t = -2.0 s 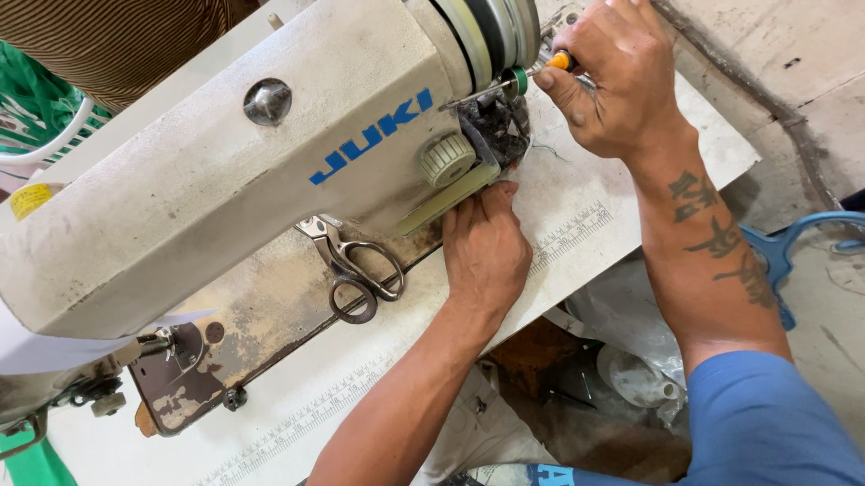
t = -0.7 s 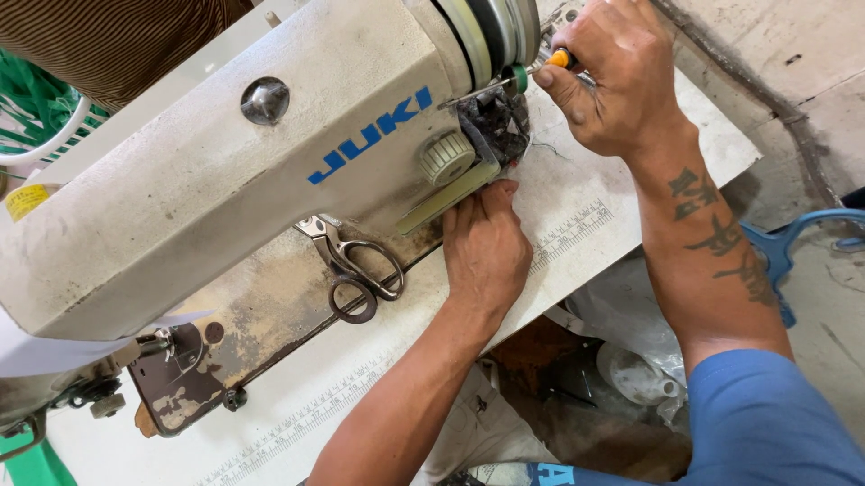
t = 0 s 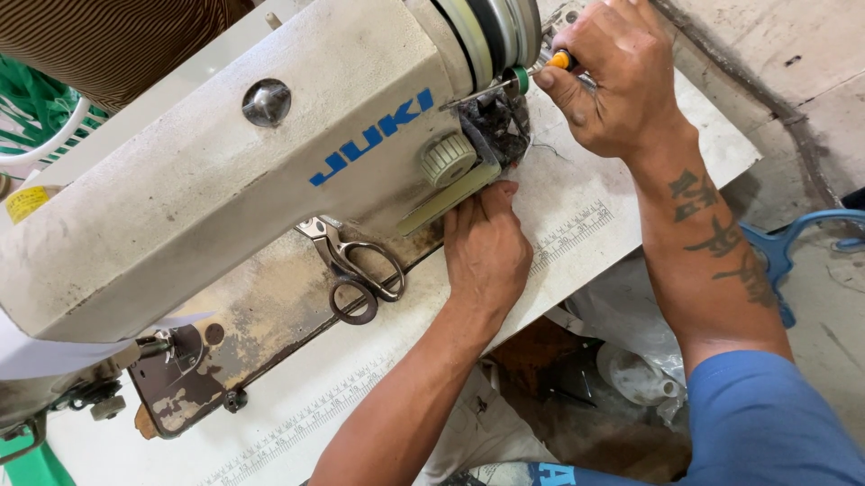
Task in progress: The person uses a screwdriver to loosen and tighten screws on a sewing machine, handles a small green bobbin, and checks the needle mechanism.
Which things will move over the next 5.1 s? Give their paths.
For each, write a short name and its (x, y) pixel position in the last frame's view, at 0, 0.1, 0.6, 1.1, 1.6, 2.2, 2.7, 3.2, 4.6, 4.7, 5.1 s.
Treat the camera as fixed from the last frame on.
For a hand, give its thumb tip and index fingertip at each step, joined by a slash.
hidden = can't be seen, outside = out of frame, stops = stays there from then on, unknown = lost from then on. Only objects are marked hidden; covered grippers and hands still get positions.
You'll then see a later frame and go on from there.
screwdriver with orange and black handle: (558, 61) (559, 62) (559, 62) (559, 60) (559, 60) (559, 59) (559, 59) (559, 60) (561, 57) (560, 59) (671, 115)
bobbin full of green thread: (520, 81) (521, 81) (521, 81) (521, 80) (521, 80) (521, 79) (523, 79) (522, 80) (525, 75) (523, 78) (589, 129)
left hand: (495, 209)/(505, 195) (495, 208)/(505, 198) (496, 208)/(506, 197) (492, 212)/(504, 195) (492, 214)/(504, 197) (491, 218)/(504, 196) (490, 216)/(503, 196) (490, 217)/(504, 195) (495, 215)/(506, 197) (501, 208)/(506, 197) (588, 287)/(546, 229)
right hand: (539, 71)/(564, 54) (539, 72)/(564, 54) (540, 72)/(565, 51) (542, 73)/(565, 53) (542, 72)/(565, 52) (541, 74)/(565, 50) (540, 74)/(565, 51) (540, 74)/(565, 48) (542, 75)/(564, 50) (544, 78)/(562, 51) (628, 135)/(701, 92)

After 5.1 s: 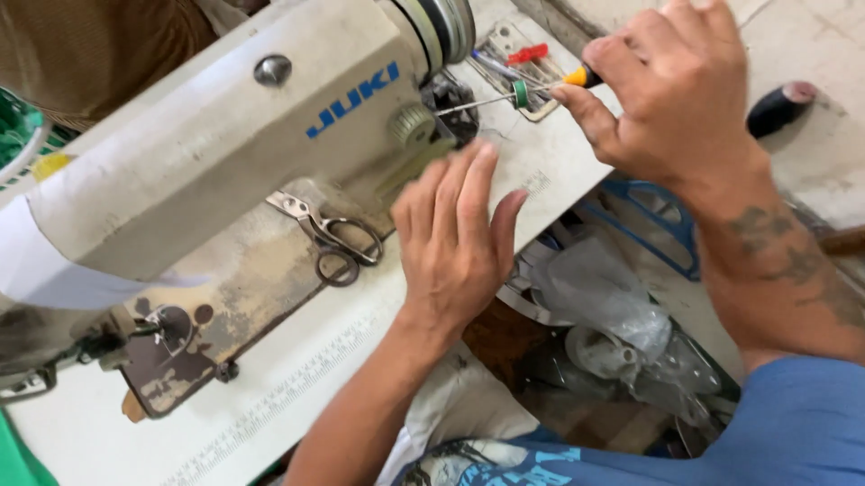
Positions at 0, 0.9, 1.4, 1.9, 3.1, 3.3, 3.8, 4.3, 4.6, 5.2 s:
screwdriver with orange and black handle: (576, 78) (553, 285) (565, 299) (625, 116) (556, 66) (521, 125) (344, 413) (373, 255) (315, 270) (317, 271)
bobbin full of green thread: (520, 94) (500, 286) (521, 324) hidden hidden hidden hidden hidden hidden hidden
left hand: (527, 195)/(492, 152) (515, 293)/(488, 263) (493, 362)/(494, 313) (449, 319)/(442, 306) (420, 329)/(386, 331) (340, 408)/(324, 414) (306, 471)/(274, 464) outside outside outside/(216, 476)
right hand: (548, 94)/(594, 62) (497, 296)/(506, 268) (537, 304)/(510, 312) (585, 118)/(588, 130) (535, 78)/(546, 85) (549, 148)/(562, 155) (323, 439)/(336, 430) (420, 274)/(421, 266) (335, 262)/(334, 238) (247, 338)/(248, 335)

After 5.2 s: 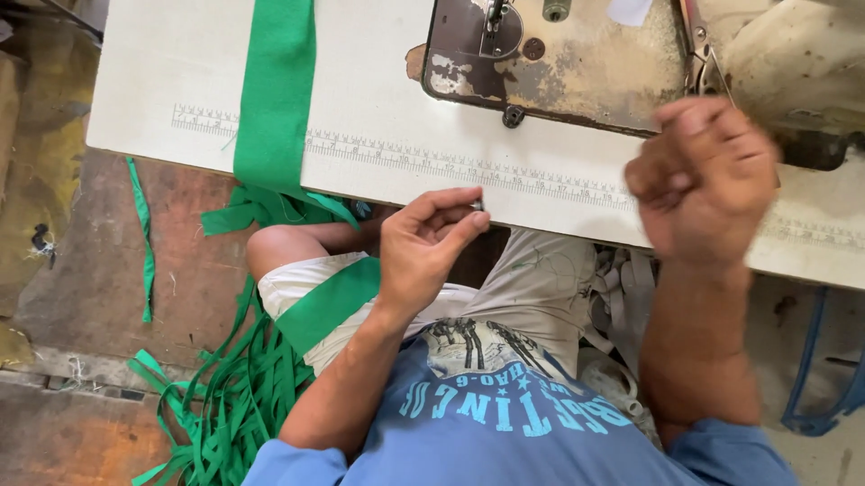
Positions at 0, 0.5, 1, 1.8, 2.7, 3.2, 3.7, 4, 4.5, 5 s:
screwdriver with orange and black handle: (735, 116) (737, 118) (737, 118) (737, 118) (737, 118) (737, 118) (737, 118) (738, 120) (738, 122) (777, 253)
small silver metal bobbin: (477, 207) (513, 205) (531, 211) (501, 190) (509, 185) (509, 194) (509, 200) (493, 206) (544, 191) (597, 210)
left hand: (485, 216)/(474, 185) (515, 215)/(504, 182) (530, 221)/(526, 198) (502, 199)/(501, 178) (512, 200)/(509, 179) (510, 206)/(507, 184) (503, 214)/(506, 189) (487, 211)/(483, 160) (537, 207)/(549, 171) (509, 314)/(513, 325)
right hand: (684, 109)/(666, 106) (524, 270)/(507, 271) (555, 187)/(544, 199) (530, 217)/(529, 221) (529, 211)/(536, 214) (527, 202)/(535, 200) (528, 178)/(530, 177) (680, 175)/(684, 170) (742, 147)/(778, 135) (764, 276)/(772, 257)

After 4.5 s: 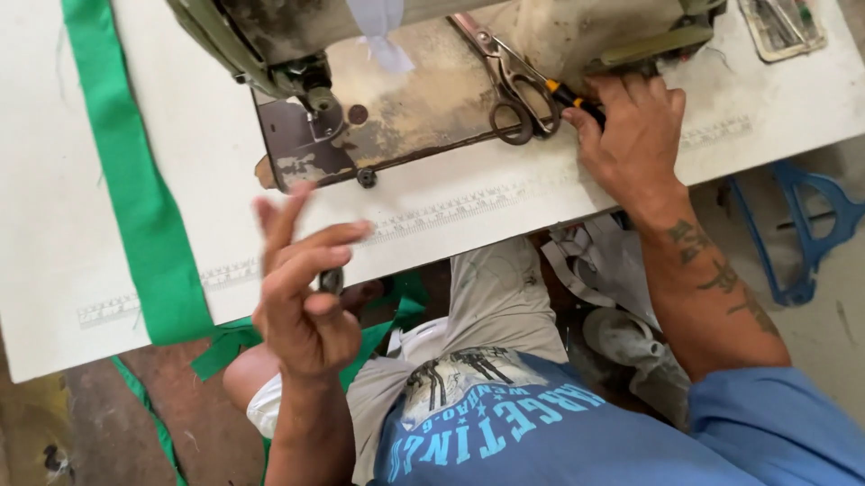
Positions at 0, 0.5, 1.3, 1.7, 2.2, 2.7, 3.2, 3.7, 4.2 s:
screwdriver with orange and black handle: (554, 88) (630, 189) (527, 237) (647, 165) (844, 61) outside outside outside hidden
small silver metal bobbin: (331, 279) (412, 256) (500, 231) (648, 176) (820, 54) outside outside outside hidden
left hand: (317, 304)/(338, 254) (439, 351)/(453, 356) (505, 244)/(500, 230) (564, 200)/(556, 178) (682, 188)/(712, 185) (730, 100)/(715, 115) (724, 94)/(714, 109) (683, 114)/(692, 107) (719, 112)/(723, 111)
right hand: (567, 107)/(593, 81) (633, 212)/(634, 192) (533, 253)/(523, 217) (657, 186)/(637, 182) (821, 69)/(806, 72) outside outside outside unknown

